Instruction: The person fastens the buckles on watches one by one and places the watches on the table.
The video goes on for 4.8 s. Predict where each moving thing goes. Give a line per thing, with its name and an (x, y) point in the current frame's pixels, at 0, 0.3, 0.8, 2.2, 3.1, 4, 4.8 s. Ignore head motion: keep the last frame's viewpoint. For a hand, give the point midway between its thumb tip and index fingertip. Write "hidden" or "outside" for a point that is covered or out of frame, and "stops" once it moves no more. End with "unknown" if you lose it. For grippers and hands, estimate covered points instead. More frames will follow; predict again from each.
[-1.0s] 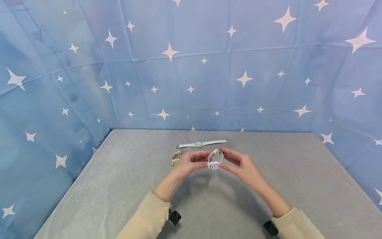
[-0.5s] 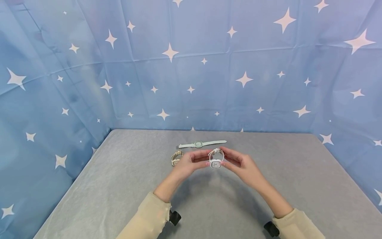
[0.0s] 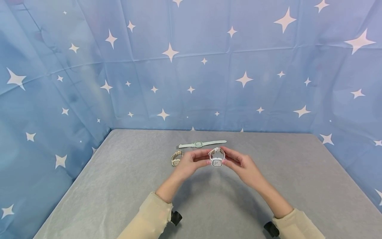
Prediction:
white wristwatch: (217, 159) (218, 158) (220, 157) (225, 154) (228, 152) (233, 150) (236, 152)
left hand: (217, 157) (218, 156) (220, 154) (224, 152) (228, 149) (234, 148) (237, 150)
right hand: (226, 154) (227, 154) (229, 153) (234, 152) (238, 149) (243, 148) (247, 150)

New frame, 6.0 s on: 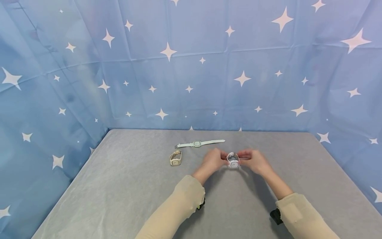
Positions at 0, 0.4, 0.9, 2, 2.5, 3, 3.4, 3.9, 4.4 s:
left hand: (234, 161) (235, 164) (235, 164) (232, 163) (230, 161) (228, 160) (224, 159) (220, 158) (217, 157)
right hand: (242, 159) (243, 161) (244, 163) (245, 162) (243, 160) (240, 158) (239, 157) (237, 156) (235, 155)

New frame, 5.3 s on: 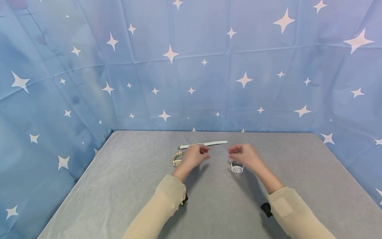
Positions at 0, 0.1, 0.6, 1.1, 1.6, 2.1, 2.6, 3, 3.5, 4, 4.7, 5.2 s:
left hand: (214, 153) (214, 152) (212, 151) (208, 149) (205, 146) (202, 146) (200, 147) (197, 148) (197, 149) (198, 147) (199, 142) (200, 139)
right hand: (233, 154) (232, 153) (228, 150) (222, 146) (215, 143) (212, 142) (211, 145) (212, 147) (214, 149) (215, 147) (215, 141) (216, 139)

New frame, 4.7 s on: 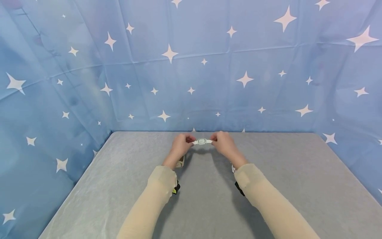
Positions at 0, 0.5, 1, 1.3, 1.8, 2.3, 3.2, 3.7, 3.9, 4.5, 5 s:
mint green wristwatch: (202, 141) (203, 139) (204, 139) (204, 140) (206, 142) (207, 144) (207, 147) (208, 150) (209, 151) (210, 153) (211, 154)
left hand: (199, 143) (200, 140) (201, 140) (201, 141) (202, 143) (203, 144) (204, 147) (205, 149) (205, 149) (206, 151) (207, 152)
right hand: (215, 142) (216, 139) (218, 140) (218, 141) (220, 144) (221, 146) (222, 148) (224, 151) (224, 152) (226, 156) (229, 157)

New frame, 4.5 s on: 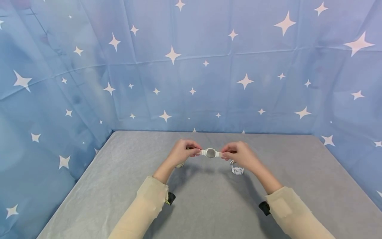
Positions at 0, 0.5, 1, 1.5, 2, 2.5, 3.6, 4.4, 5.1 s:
left hand: (206, 151) (207, 152) (207, 152) (206, 151) (204, 150) (202, 147) (201, 144) (201, 141) (200, 138)
right hand: (226, 156) (228, 157) (231, 156) (234, 154) (236, 149) (238, 146) (243, 142) (237, 140) (236, 141)

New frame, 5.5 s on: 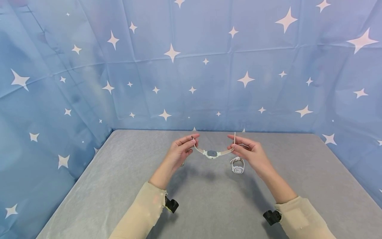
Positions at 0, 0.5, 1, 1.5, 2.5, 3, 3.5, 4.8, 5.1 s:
mint green wristwatch: (212, 154) (212, 157) (213, 159) (213, 160) (214, 162) (215, 163) stops
left hand: (203, 139) (207, 142) (210, 145) (212, 147) (217, 152) (216, 149) (217, 154) stops
right hand: (234, 142) (231, 146) (230, 150) (229, 152) (226, 155) (225, 155) (224, 156) (224, 159) (222, 159)

